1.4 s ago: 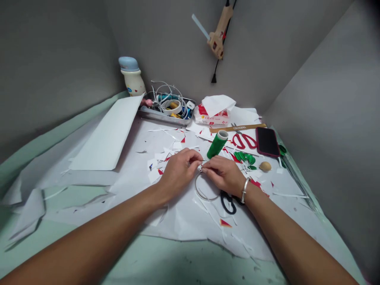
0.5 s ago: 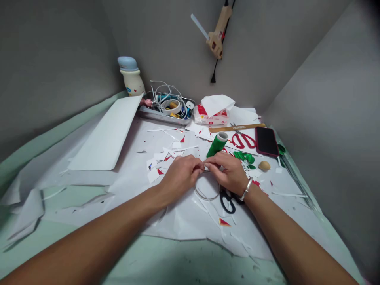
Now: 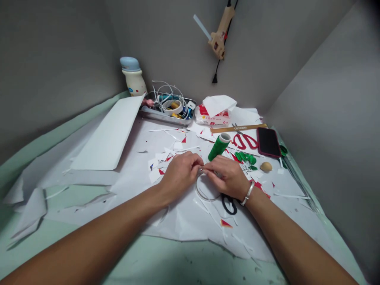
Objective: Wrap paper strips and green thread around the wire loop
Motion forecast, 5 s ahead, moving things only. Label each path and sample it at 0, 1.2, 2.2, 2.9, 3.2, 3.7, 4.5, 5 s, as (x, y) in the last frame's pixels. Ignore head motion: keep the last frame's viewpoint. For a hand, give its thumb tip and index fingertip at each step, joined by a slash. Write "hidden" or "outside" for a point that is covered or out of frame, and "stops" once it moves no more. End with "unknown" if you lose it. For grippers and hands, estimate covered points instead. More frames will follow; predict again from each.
left hand: (198, 166)/(203, 168) (197, 163)/(202, 164) (203, 166)/(207, 167) (202, 171)/(207, 172) (202, 171)/(206, 171) (203, 166)/(207, 166) (202, 164)/(206, 164) (202, 162)/(205, 157)
right hand: (206, 172)/(202, 172) (206, 172)/(202, 173) (209, 166)/(205, 167) (208, 164)/(206, 166) (208, 164)/(207, 166) (209, 162)/(206, 165) stops

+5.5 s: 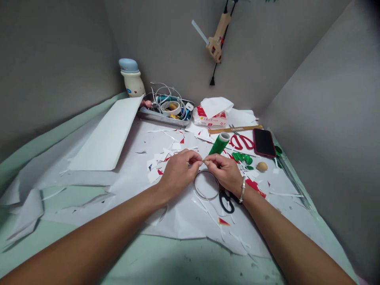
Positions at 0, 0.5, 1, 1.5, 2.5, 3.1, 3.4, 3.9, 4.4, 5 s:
left hand: (199, 163)/(202, 162) (200, 163)/(204, 167) (204, 168)/(207, 170) (199, 162)/(201, 165) (204, 168)/(208, 171) (202, 169)/(206, 173) (198, 162)/(201, 164) (200, 163)/(203, 166) (202, 167)/(205, 171) (202, 167)/(205, 170)
right hand: (206, 163)/(204, 164) (211, 161)/(208, 163) (209, 161)/(206, 163) (204, 169)/(199, 169) (206, 164)/(203, 168) (209, 163)/(206, 166) (205, 170)/(201, 173) (207, 168)/(203, 171) stops

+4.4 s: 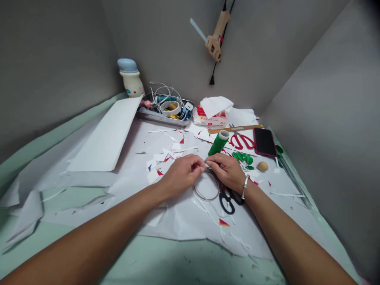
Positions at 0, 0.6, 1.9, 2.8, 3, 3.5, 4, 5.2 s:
left hand: (201, 168)/(205, 171) (201, 168)/(205, 170) (197, 163)/(200, 165) (201, 169)/(204, 172) (204, 168)/(206, 171) (203, 171)/(206, 174) (201, 167)/(203, 169) (202, 162)/(203, 165)
right hand: (209, 163)/(205, 167) (207, 167)/(205, 170) (205, 172)/(202, 175) (210, 165)/(206, 168) (209, 166)/(205, 169) (211, 164)/(206, 167) (210, 171)/(206, 173) (209, 169)/(206, 172)

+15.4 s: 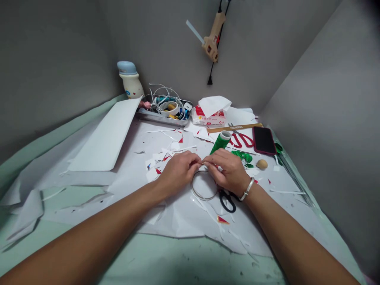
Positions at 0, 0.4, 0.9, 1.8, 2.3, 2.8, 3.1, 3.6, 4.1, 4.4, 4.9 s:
left hand: (198, 165)/(202, 168) (196, 159)/(200, 160) (201, 163)/(204, 165) (199, 165)/(202, 169) (197, 164)/(201, 167) (196, 160)/(199, 162) (201, 167)/(205, 170) (201, 167)/(204, 171) (198, 165)/(202, 168) (198, 160)/(202, 162) (201, 164)/(204, 166)
right hand: (207, 165)/(203, 166) (204, 171)/(200, 173) (206, 166)/(203, 168) (207, 164)/(203, 166) (206, 167)/(202, 169) (203, 171)/(199, 172) (208, 162)/(204, 164) (208, 162)/(204, 164) (207, 164)/(203, 165) (205, 168)/(202, 170) (207, 164)/(204, 167)

